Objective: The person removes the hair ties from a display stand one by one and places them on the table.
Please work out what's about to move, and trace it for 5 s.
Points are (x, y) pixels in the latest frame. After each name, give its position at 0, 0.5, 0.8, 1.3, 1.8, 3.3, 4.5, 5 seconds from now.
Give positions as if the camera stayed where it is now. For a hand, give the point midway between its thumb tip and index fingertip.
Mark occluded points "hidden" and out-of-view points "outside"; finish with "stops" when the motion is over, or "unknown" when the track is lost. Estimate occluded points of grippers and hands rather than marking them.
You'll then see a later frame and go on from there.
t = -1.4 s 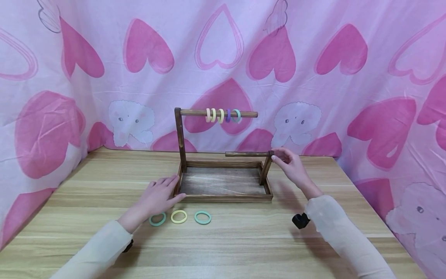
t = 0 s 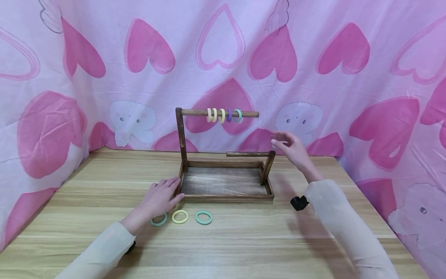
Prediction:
right hand: (274, 136) (269, 118) (266, 115) (261, 113) (250, 111) (236, 116) (236, 113) (238, 116)

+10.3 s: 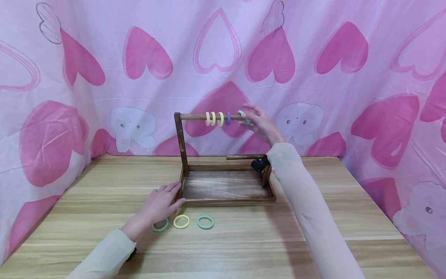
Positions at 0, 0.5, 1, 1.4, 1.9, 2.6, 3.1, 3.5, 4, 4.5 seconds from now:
mint green hair tie: (243, 117) (245, 116) (245, 115) (250, 113) (257, 112) (260, 114) (265, 116) (268, 124) (266, 130) (263, 138)
right hand: (242, 109) (242, 111) (242, 110) (248, 107) (257, 105) (259, 108) (265, 111) (267, 119) (265, 128) (261, 138)

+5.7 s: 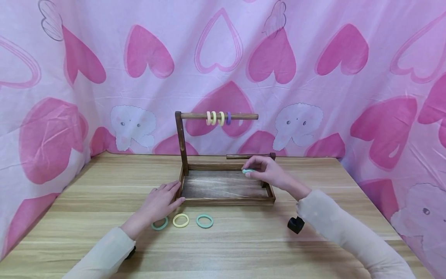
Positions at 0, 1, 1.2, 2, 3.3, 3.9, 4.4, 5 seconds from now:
mint green hair tie: (249, 171) (241, 199) (240, 204) (234, 216) (231, 219) stops
right hand: (246, 172) (235, 203) (233, 208) (230, 223) (225, 227) (230, 209) (241, 185) (247, 160)

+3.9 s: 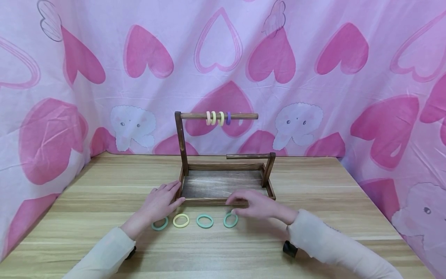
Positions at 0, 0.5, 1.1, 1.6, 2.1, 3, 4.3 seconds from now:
right hand: (230, 210) (241, 185) (247, 160) (250, 143) (252, 129) (248, 106) (228, 116)

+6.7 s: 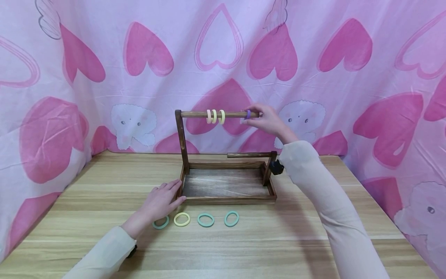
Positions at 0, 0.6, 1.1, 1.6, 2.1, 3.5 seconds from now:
purple hair tie: (248, 116) (256, 115) (263, 116) (265, 118) (266, 122) (263, 139)
right hand: (245, 116) (253, 115) (260, 118) (263, 118) (265, 121) (262, 140)

